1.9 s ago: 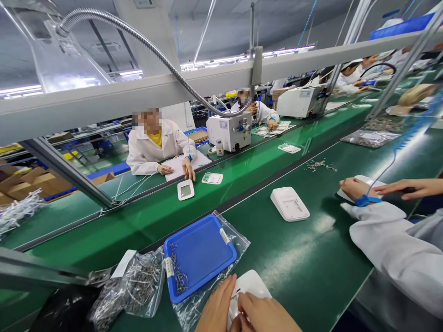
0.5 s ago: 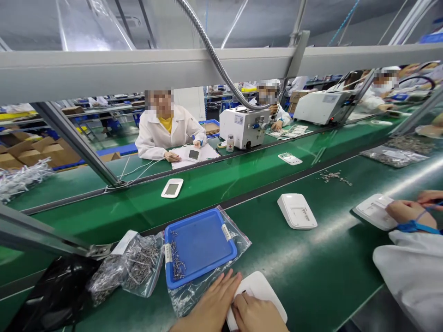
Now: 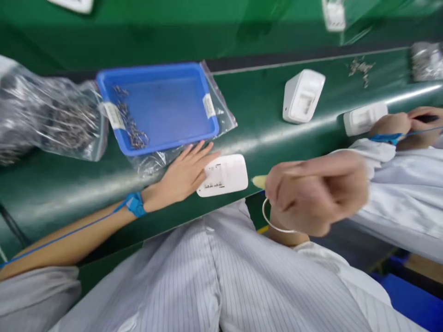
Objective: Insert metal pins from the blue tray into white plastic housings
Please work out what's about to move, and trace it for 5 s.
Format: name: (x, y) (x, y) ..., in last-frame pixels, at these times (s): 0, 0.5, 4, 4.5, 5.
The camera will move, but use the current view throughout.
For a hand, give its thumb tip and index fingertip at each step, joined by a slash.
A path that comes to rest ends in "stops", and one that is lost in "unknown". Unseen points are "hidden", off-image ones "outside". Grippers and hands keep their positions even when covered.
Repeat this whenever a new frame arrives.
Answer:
white plastic housing: (223, 175) (218, 178) outside stops
yellow-handled pressing tool: (261, 182) (209, 169) hidden hidden hidden
left hand: (206, 171)/(218, 153) (207, 171)/(216, 152) (206, 171)/(202, 164) unknown
right hand: (282, 168)/(270, 180) (243, 139)/(249, 173) (216, 170)/(206, 168) (140, 185)/(132, 185) (231, 148)/(230, 143)

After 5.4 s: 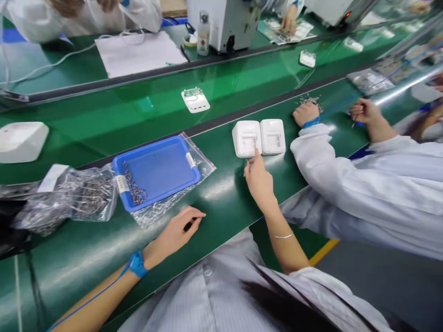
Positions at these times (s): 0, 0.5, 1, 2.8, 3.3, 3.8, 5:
white plastic housing: (247, 138) (211, 208) (197, 208) (186, 219) (196, 222) hidden hidden
left hand: (199, 218)/(205, 216) (200, 223)/(200, 196) (207, 224)/(199, 194) (205, 216)/(206, 199) (227, 229)/(220, 195) unknown
right hand: (248, 161)/(254, 148) (200, 230)/(199, 225) (204, 210)/(208, 209) unknown

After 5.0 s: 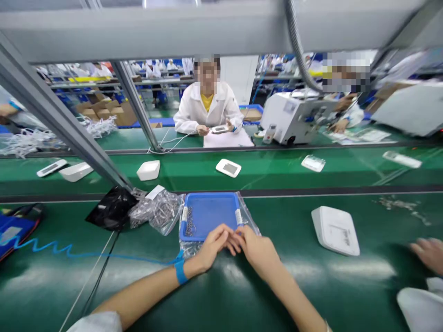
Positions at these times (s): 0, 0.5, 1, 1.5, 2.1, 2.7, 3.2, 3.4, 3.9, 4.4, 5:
white plastic housing: (336, 231) (336, 231) (315, 244) (261, 281) (266, 285) (261, 291) (255, 295) (254, 293) (262, 286) (266, 290) (190, 163)
yellow-handled pressing tool: hidden hidden hidden hidden hidden hidden (254, 276) (255, 276) hidden hidden (225, 215)
left hand: (232, 232)/(235, 239) (246, 254)/(244, 259) (254, 288)/(259, 278) (251, 298)/(253, 257) (251, 307)/(258, 262) (251, 287)/(262, 266) (248, 284)/(259, 265) (250, 283)/(258, 264) (250, 292)/(259, 264) outside/(276, 275) (194, 156)/(171, 153)
right hand: (238, 239)/(237, 236) (253, 254)/(250, 254) (297, 259)/(296, 246) (252, 281)/(248, 280) (247, 284)/(251, 286) (266, 281)/(260, 281) (293, 267)/(249, 261) (296, 280)/(248, 275) unknown

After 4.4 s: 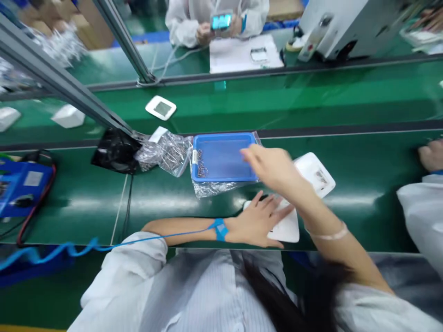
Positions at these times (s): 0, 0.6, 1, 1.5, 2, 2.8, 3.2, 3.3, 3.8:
white plastic housing: (280, 221) (195, 85) (197, 80) stops
white plastic housing: (315, 175) (315, 175) (315, 175) (315, 175) (315, 175) (277, 200) (259, 212) (257, 207) (263, 212)
yellow-handled pressing tool: hidden (237, 158) (233, 157) hidden hidden hidden hidden hidden (288, 244)
left hand: (278, 250)/(289, 209) (198, 83)/(166, 79) (211, 127)/(191, 111) (228, 189)/(229, 187) (241, 201)/(240, 203) unknown

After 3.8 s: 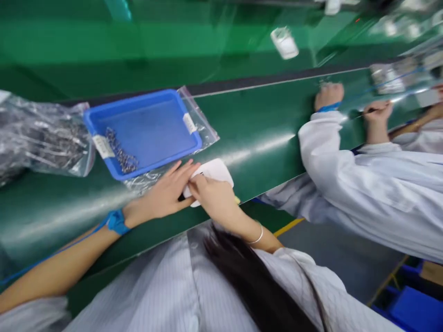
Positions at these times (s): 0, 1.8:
yellow-handled pressing tool: (237, 199) (184, 193)
left hand: (197, 198)/(198, 166) (189, 191)/(198, 166)
right hand: (191, 184)/(195, 184) (185, 236)/(201, 228)

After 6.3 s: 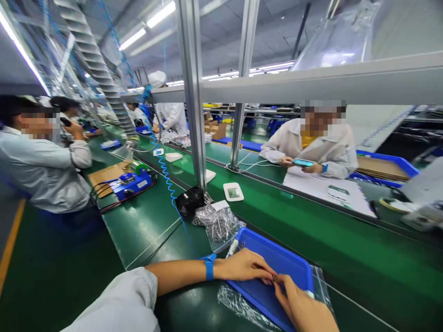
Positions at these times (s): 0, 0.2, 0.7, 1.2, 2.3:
left hand: (277, 281)/(278, 276) (274, 278)/(278, 276) (266, 281)/(270, 285) (263, 279)/(267, 274) (272, 277)/(278, 280)
right hand: (283, 285)/(281, 286) (281, 282)/(279, 280) (274, 290)/(274, 288) (269, 285)/(274, 291) (269, 280)/(271, 284)

